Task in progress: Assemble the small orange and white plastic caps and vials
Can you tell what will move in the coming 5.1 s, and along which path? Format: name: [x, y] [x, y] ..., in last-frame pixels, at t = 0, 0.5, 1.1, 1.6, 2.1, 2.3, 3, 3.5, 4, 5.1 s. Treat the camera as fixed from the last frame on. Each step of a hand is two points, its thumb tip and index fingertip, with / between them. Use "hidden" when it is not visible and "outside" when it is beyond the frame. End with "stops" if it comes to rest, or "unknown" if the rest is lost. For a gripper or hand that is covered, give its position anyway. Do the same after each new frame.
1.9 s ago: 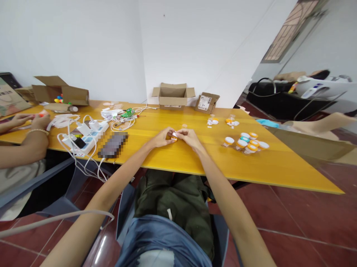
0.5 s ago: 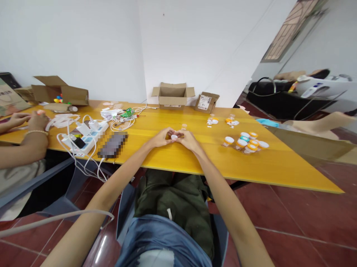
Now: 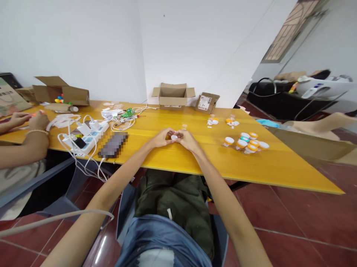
right hand: [172, 141]/[171, 138] [172, 140]/[170, 138] [170, 140]/[170, 138] [171, 139]/[170, 138] [170, 138]/[171, 137] [171, 138]/[171, 138] [179, 132]/[177, 133] [176, 135]/[170, 132] [177, 133]/[173, 134] [173, 133]/[168, 135]

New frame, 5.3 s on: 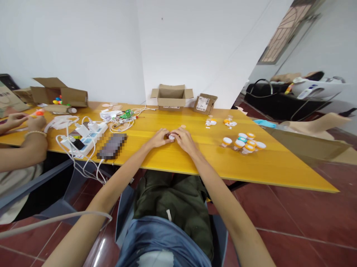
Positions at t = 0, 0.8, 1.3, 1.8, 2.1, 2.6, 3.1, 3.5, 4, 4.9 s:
small vial with orange collar: [171, 139] [171, 139] [171, 139] [171, 139] [171, 139] [171, 139] [172, 139] [170, 131] stops
left hand: [173, 141]/[171, 140] [173, 141]/[171, 140] [174, 141]/[171, 140] [174, 141]/[171, 140] [174, 141]/[170, 140] [174, 141]/[171, 140] [174, 141]/[171, 140] [174, 135]/[171, 134] [175, 133]/[173, 133] [174, 134]/[173, 131]
right hand: [171, 134]/[167, 136] [171, 134]/[167, 136] [170, 134]/[167, 136] [170, 134]/[166, 137] [170, 134]/[166, 137] [171, 134]/[167, 137] [171, 132]/[169, 134] [171, 130]/[172, 132] stops

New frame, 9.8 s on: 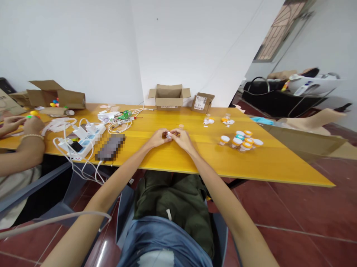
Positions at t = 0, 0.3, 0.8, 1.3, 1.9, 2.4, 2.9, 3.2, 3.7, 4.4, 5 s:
right hand: [168, 135]/[168, 135] [168, 136]/[166, 136] [172, 133]/[168, 133] [171, 134]/[169, 135] [169, 137]/[166, 138] [169, 135]/[166, 137] [173, 132]/[171, 135] [175, 137]/[173, 138] stops

